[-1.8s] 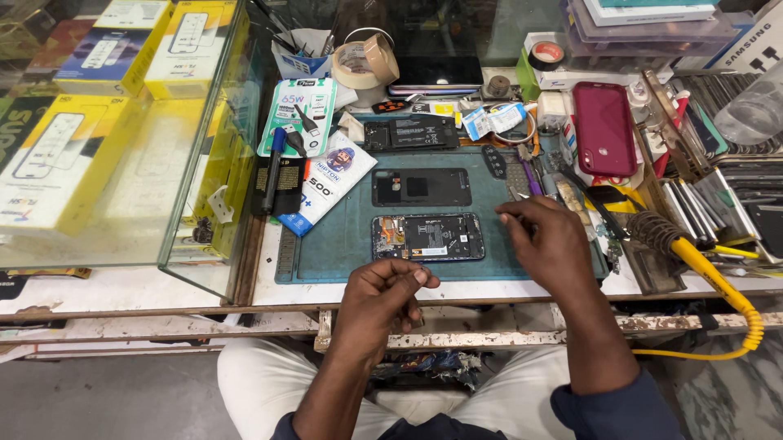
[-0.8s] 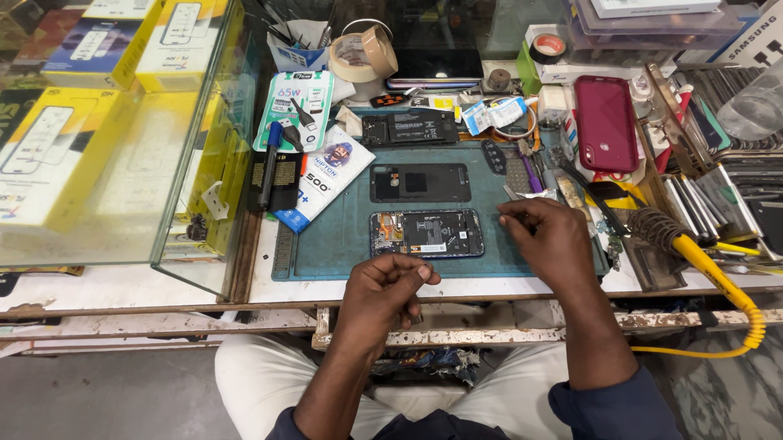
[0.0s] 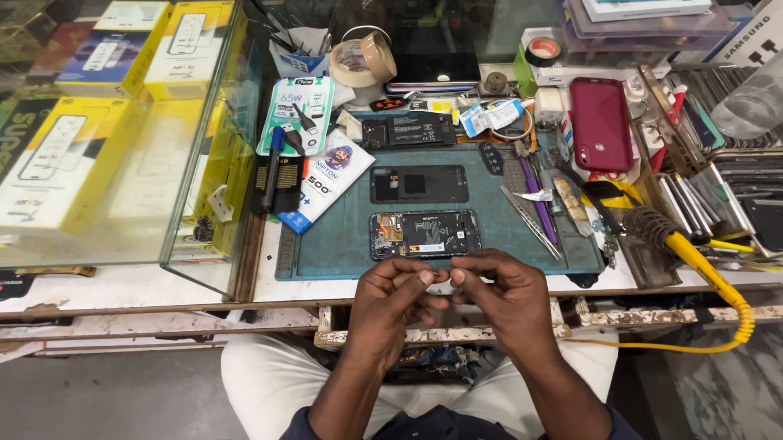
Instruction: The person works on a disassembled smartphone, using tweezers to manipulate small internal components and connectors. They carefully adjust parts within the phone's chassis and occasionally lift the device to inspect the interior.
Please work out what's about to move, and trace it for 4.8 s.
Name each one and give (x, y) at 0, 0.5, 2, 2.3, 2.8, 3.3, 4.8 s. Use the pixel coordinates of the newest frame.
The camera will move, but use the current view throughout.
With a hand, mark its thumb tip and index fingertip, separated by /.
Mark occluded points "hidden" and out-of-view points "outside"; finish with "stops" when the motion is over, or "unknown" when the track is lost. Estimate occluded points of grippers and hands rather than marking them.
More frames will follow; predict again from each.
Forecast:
thin dark phone button strip: (439, 271) (441, 276) (436, 278) (434, 277) (438, 282) (443, 290) (435, 285)
left hand: (425, 274)/(429, 270) (427, 275)/(433, 275) (425, 278)/(429, 284) (421, 276)/(423, 283) (428, 284)/(431, 283) (437, 293)/(438, 285) (421, 282)/(425, 291)
right hand: (460, 276)/(456, 263) (459, 282)/(456, 270) (462, 283)/(459, 273) (460, 285)/(458, 275) (458, 288)/(455, 276) (457, 298)/(452, 287) (453, 296)/(454, 285)

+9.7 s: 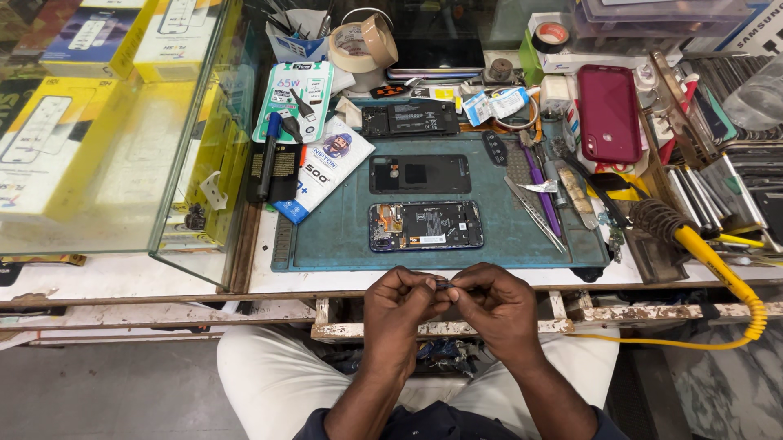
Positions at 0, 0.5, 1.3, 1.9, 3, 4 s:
thin dark phone button strip: (440, 282) (441, 284) (441, 283) (442, 284) (441, 284) (535, 249)
left hand: (430, 280)/(430, 288) (431, 281)/(431, 289) (430, 280)/(433, 284) (431, 280)/(433, 285) (431, 281)/(433, 286) (501, 200)/(500, 200)
right hand: (455, 295)/(457, 284) (456, 295)/(458, 284) (454, 297)/(458, 287) (454, 298)/(456, 287) (455, 297)/(457, 287) (537, 258)/(541, 254)

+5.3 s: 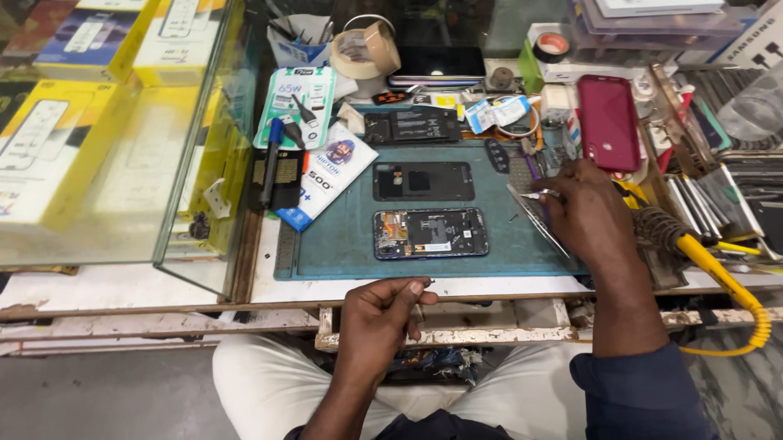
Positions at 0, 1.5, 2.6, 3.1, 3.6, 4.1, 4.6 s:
thin dark phone button strip: (428, 284) (450, 297) (438, 282) stops
small blade with white wrapping: (538, 194) (476, 295) (464, 297) (467, 295) (465, 298) (466, 295) (479, 287)
left hand: (419, 284)/(429, 283) (441, 304)/(448, 295) (430, 288)/(437, 295) (431, 289)/(435, 294) (431, 290)/(438, 291) (431, 291)/(438, 292) (429, 292)/(431, 296)
right hand: (543, 199)/(540, 183) (457, 291)/(456, 288) (450, 297)/(444, 289) (454, 295)/(447, 283) (450, 297)/(444, 289) (450, 295)/(443, 288) (465, 290)/(461, 279)

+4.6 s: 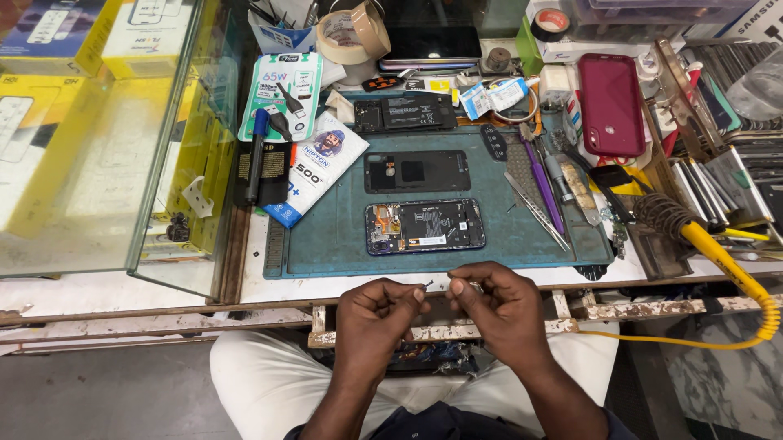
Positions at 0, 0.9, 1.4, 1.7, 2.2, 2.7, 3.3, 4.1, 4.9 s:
thin dark phone button strip: (428, 285) (410, 283) (414, 286) (417, 288) (421, 291) (416, 287) (417, 286) stops
small blade with white wrapping: (471, 285) (505, 262) (499, 250) (499, 243) (476, 289) (425, 293) (444, 285) (430, 286) (445, 292)
left hand: (419, 292)/(422, 296) (398, 293)/(394, 289) (385, 291)/(379, 287) (384, 286)/(380, 281) (409, 300)/(407, 296) (409, 297)/(407, 290) (411, 303)/(405, 292) (411, 303)/(405, 294) (409, 314)/(416, 290)
right hand: (456, 289)/(452, 278) (487, 258)/(477, 247) (473, 251)/(479, 227) (474, 244)/(480, 222) (451, 286)/(450, 277) (431, 294)/(432, 283) (452, 287)/(435, 273) (448, 294)/(429, 277) (440, 294)/(439, 282)

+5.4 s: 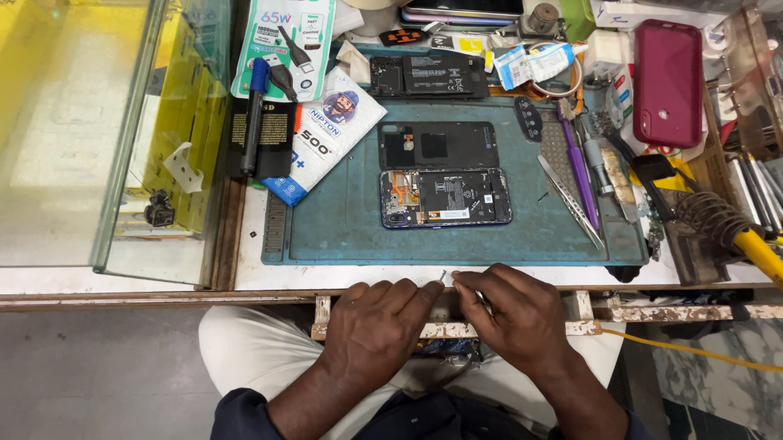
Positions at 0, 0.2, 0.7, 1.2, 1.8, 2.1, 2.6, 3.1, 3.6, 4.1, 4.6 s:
left hand: (418, 311)/(435, 283) (421, 310)/(432, 291) (431, 307)/(434, 287) stops

